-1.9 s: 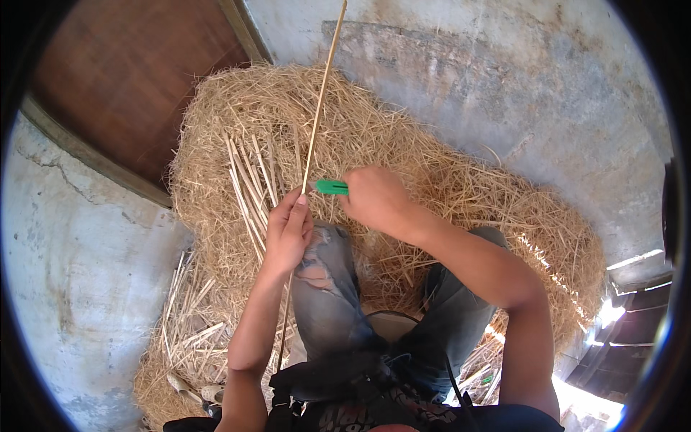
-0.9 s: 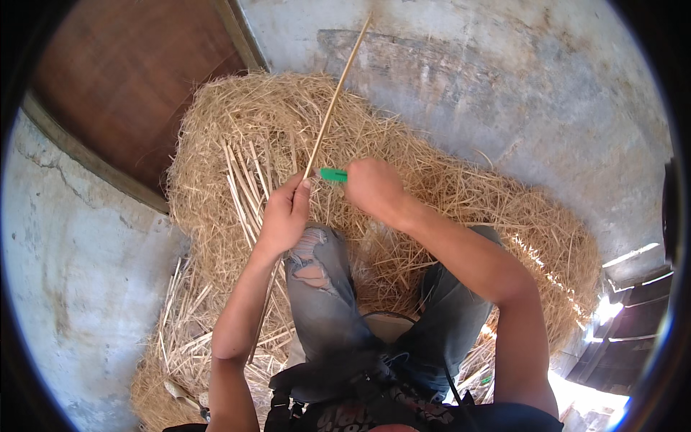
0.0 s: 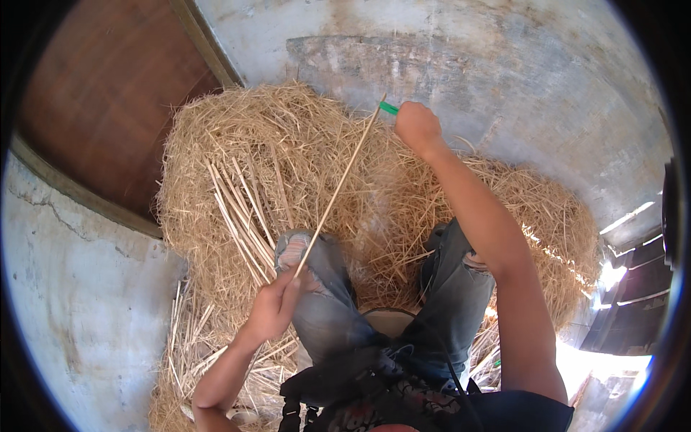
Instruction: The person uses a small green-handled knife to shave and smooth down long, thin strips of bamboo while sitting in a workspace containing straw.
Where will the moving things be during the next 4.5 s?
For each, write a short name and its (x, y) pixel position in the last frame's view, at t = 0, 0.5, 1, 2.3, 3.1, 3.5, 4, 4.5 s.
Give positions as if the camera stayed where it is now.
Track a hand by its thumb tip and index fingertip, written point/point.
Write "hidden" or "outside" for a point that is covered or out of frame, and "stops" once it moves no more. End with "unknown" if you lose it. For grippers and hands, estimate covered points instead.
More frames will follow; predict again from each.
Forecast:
long thin bamboo strip: (301, 265) (278, 218) (316, 165) (302, 184) (334, 209) (315, 201) (342, 171) (347, 171)
green-handled knife: (393, 110) (424, 85) (355, 154) (328, 141) (436, 83) (480, 99) (363, 179) (369, 182)
left hand: (298, 282)/(303, 265) (283, 227)/(287, 213) (327, 165)/(324, 162) (307, 188)/(298, 173) (323, 240)/(325, 216) (311, 227)/(321, 211) (342, 181)/(355, 172) (348, 183)/(359, 170)
right hand: (405, 117)/(405, 121) (414, 100)/(421, 96) (352, 162)/(361, 157) (337, 156)/(346, 156) (438, 94)/(442, 102) (472, 107)/(478, 115) (380, 188)/(386, 185) (381, 192)/(388, 187)

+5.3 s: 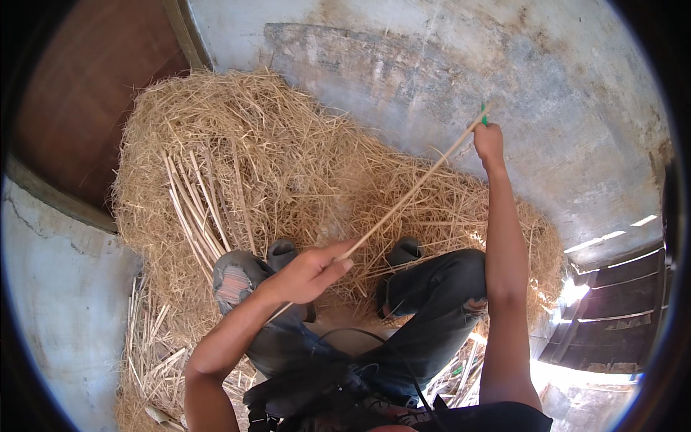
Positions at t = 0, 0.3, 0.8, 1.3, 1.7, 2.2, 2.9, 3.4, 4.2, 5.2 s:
long thin bamboo strip: (362, 241) (336, 222) (346, 210) (325, 196) (317, 188) (308, 207) (324, 226) (331, 204) (333, 202) (326, 203)
green-handled knife: (485, 118) (470, 125) (405, 133) (351, 179) (330, 202) (331, 170) (450, 129) (398, 122) (415, 136) (376, 161)
left hand: (350, 266)/(360, 242) (335, 237)/(344, 219) (344, 223)/(358, 223) (322, 202)/(340, 202) (313, 199)/(329, 198) (310, 213)/(318, 213) (320, 243)/(328, 237) (325, 216)/(335, 210) (329, 224)/(341, 212) (319, 219)/(335, 217)
right hand: (471, 125)/(471, 133) (452, 114)/(443, 128) (379, 129)/(376, 145) (356, 197)/(367, 194) (352, 218)/(356, 212) (346, 186)/(352, 185) (444, 141)/(449, 147) (369, 133)/(375, 144) (403, 133)/(409, 133) (363, 159)/(379, 179)

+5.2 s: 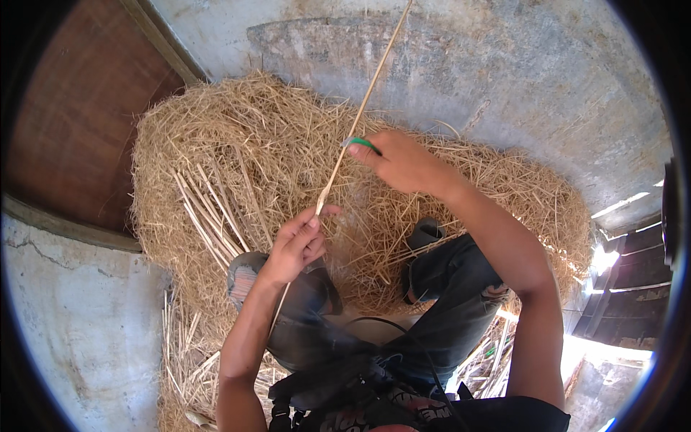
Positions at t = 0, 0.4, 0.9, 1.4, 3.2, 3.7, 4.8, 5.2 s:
long thin bamboo strip: (323, 198) (315, 193) (317, 191) (316, 195) (311, 189) (323, 194) stops
green-handled knife: (367, 146) (354, 164) (369, 126) (362, 137) (350, 140) (356, 160) (381, 120) (359, 151)
right hand: (351, 147)/(375, 164) (341, 170)/(371, 190) (356, 126)/(371, 144) (349, 138)/(368, 153) (337, 142)/(361, 172) (344, 178)/(358, 173) (377, 131)/(393, 142) (363, 155)/(381, 162)

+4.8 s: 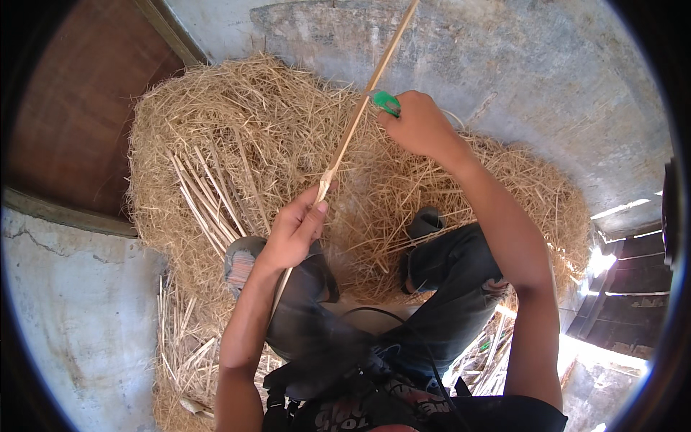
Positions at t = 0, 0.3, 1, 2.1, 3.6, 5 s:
green-handled knife: (388, 105) (363, 136) (356, 143) (353, 168) (398, 104) (355, 150)
left hand: (324, 202)/(333, 186) (322, 201)/(331, 183) (319, 198)/(329, 182) (312, 191)/(309, 177) (329, 208)/(327, 186) (321, 204)/(323, 193)
right hand: (383, 116)/(399, 128) (367, 139)/(386, 148) (353, 157)/(377, 165) (342, 195)/(356, 183) (392, 114)/(411, 127) (356, 162)/(377, 168)

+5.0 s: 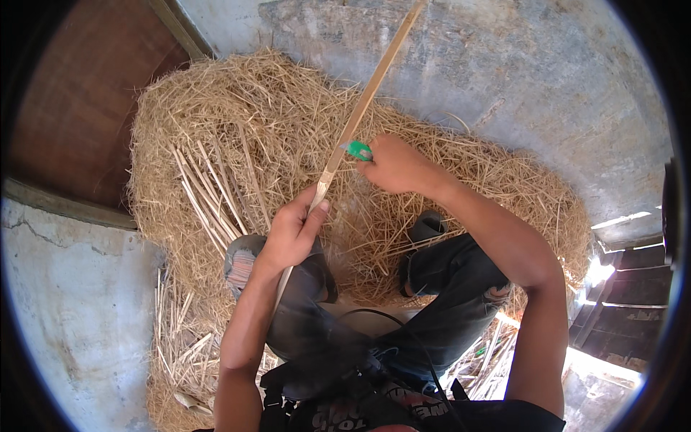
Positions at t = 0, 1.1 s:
green-handled knife: (362, 152) (370, 133)
right hand: (362, 164)/(383, 171) (351, 151)/(366, 153)

